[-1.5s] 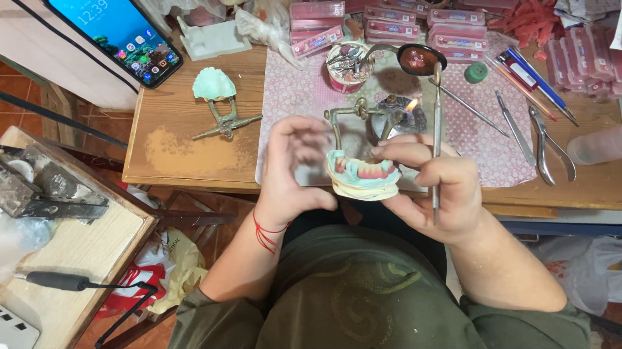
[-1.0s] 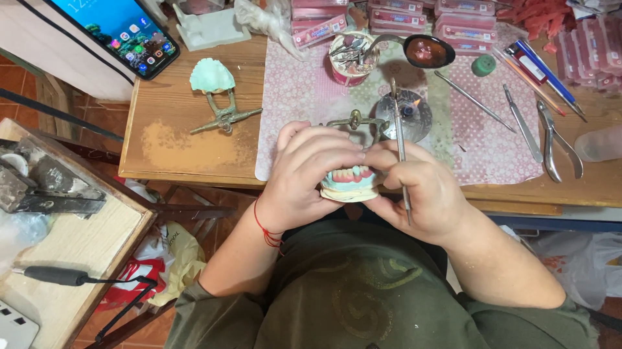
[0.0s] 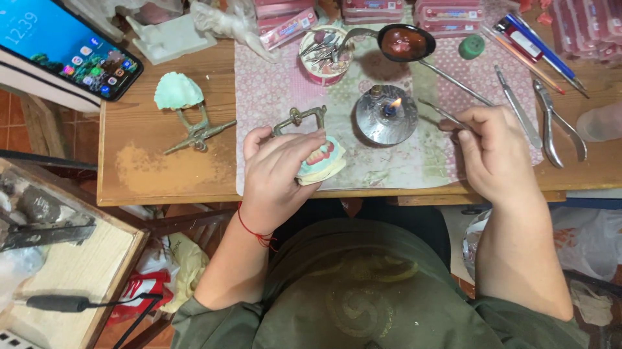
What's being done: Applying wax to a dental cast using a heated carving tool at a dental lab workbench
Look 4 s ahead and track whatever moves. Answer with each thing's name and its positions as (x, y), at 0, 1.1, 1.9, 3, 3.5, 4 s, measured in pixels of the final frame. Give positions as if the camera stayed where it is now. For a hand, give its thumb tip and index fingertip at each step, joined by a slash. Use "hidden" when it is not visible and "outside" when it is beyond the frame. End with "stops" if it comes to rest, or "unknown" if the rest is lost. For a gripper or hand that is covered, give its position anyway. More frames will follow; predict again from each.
lower dental cast with wax teeth on a metal articulator: (320, 160) (315, 163) (319, 161) (322, 159) (320, 163) (311, 170)
double-ended metal wax carving tool: (454, 119) (374, 163) (468, 127) (443, 121) stops
flat steel scalpel: (518, 107) (518, 107) (518, 107) (514, 92) (507, 95) (345, 174)
left hand: (324, 160)/(323, 143) (322, 168)/(326, 141) (321, 166)/(323, 141) (333, 172)/(327, 147) (322, 171)/(328, 149) (308, 181)/(322, 159)
right hand: (465, 128)/(462, 117) (340, 252)/(362, 180) (472, 176)/(455, 134) (526, 117)/(530, 101) (522, 119)/(520, 95) (350, 180)/(357, 177)

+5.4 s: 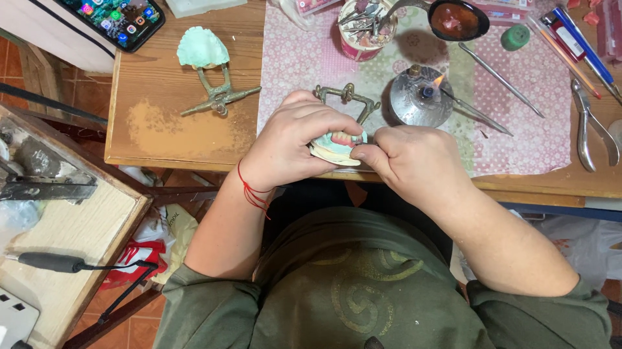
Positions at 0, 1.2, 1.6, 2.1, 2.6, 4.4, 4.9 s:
lower dental cast with wax teeth on a metal articulator: (338, 145) (336, 145) (336, 146) (337, 146) (336, 146) (355, 146) (354, 144)
flat steel scalpel: hidden (370, 143) (373, 145) (370, 144) hidden hidden (523, 86)
left hand: (357, 156)/(356, 136) (348, 152)/(355, 136) (357, 157)/(355, 136) (355, 155)/(355, 137) (356, 157)/(354, 136) (360, 159)/(365, 124) (357, 173)/(356, 109)
right hand: (357, 149)/(391, 158) (357, 150)/(409, 156) (356, 150)/(405, 156) (356, 150)/(395, 155) (356, 148)/(392, 156) unknown

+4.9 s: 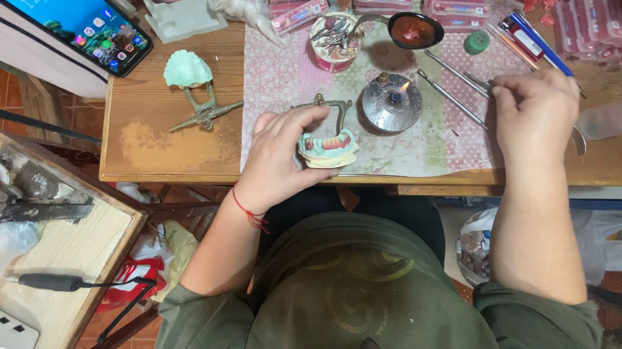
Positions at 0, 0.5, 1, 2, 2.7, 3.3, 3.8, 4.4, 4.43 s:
double-ended metal wax carving tool: (452, 99) (452, 99) (452, 99) (452, 99) (452, 99) (475, 82) (459, 100) (488, 67) (491, 60)
flat steel scalpel: (483, 85) (500, 96) stops
translucent plastic bottle with a nozzle: (601, 121) outside (420, 175) (410, 175) outside (588, 130) stops
left hand: (333, 175)/(326, 115) (322, 179)/(296, 113) (328, 172)/(281, 106) (326, 172)/(281, 108) (330, 177)/(315, 128) (331, 178)/(322, 128) (330, 170)/(317, 143) (337, 160)/(320, 145) (338, 160)/(320, 145)
right hand: (500, 88)/(500, 81) (596, 113)/outside (395, 199)/(438, 158) (387, 194)/(429, 155) (617, 127)/outside (487, 118)/(472, 90) (465, 99)/(458, 94) (504, 61)/(482, 63) (505, 54)/(483, 54)

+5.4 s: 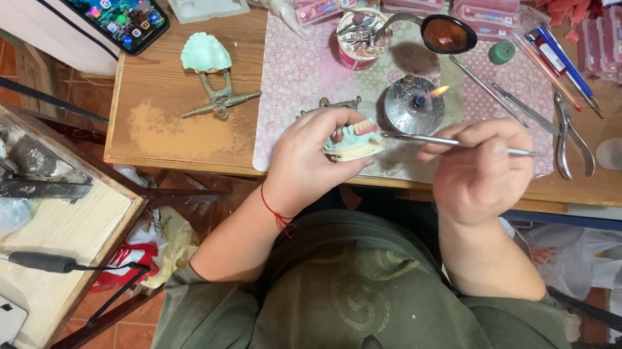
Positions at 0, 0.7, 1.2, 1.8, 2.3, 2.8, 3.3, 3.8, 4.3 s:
lower dental cast with wax teeth on a metal articulator: (354, 140) (350, 136) (349, 135) (345, 130) (348, 135) (346, 139) (346, 140) stops
double-ended metal wax carving tool: (459, 143) (425, 156) (433, 161) (520, 56) (497, 102) (441, 140) (453, 141) (417, 174) (406, 180)
left hand: (366, 161)/(359, 124) (370, 158)/(360, 116) (369, 157)/(359, 118) (360, 152)/(348, 112) (362, 160)/(353, 115) (363, 164)/(354, 119) (362, 167)/(353, 121) (361, 169)/(353, 124) (369, 168)/(358, 126)
right hand: (491, 138)/(466, 139) (438, 159)/(425, 148) (441, 163)/(432, 152) (543, 45)/(518, 48) (523, 90)/(490, 93) (452, 136)/(436, 128) (461, 139)/(449, 128) (416, 176)/(402, 163) (393, 178)/(382, 164)

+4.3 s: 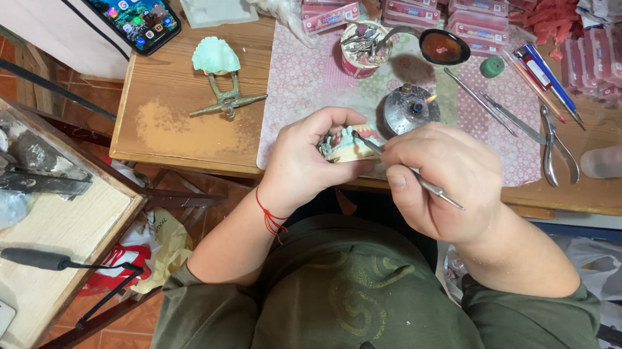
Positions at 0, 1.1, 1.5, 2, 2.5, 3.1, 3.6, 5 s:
lower dental cast with wax teeth on a metal articulator: (350, 142) (344, 144) (349, 146) (340, 139) (327, 128) (343, 139) (347, 141) (348, 141)
double-ended metal wax carving tool: (410, 171) (477, 116) (479, 119) (484, 120) (481, 119) (480, 121) (479, 124) (375, 188)
left hand: (372, 166)/(362, 126) (357, 160)/(340, 129) (359, 160)/(352, 126) (340, 160)/(346, 123) (339, 143)/(325, 107) (343, 153)/(343, 121) (345, 152)/(346, 123) (359, 149)/(351, 123)
right hand: (399, 169)/(387, 159) (499, 109)/(472, 110) (503, 111)/(477, 113) (505, 112)/(479, 114) (502, 112)/(477, 113) (502, 112)/(477, 115) (498, 116)/(477, 119) (368, 206)/(360, 181)

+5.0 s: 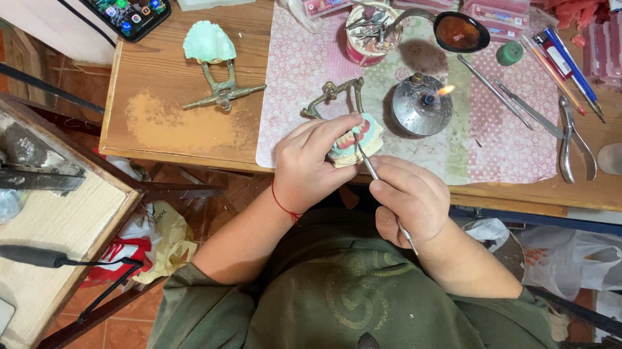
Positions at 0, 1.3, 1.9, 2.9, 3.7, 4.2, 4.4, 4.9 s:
double-ended metal wax carving tool: (385, 192) (398, 197) (390, 195) (392, 199) (419, 185) (432, 169) (430, 173) (509, 125)
right hand: (377, 211)/(368, 184) (389, 221)/(379, 185) (381, 219)/(371, 185) (384, 220)/(372, 188) (426, 194)/(398, 171) (435, 170)/(409, 159) (431, 176)/(409, 162) (533, 122)/(508, 117)

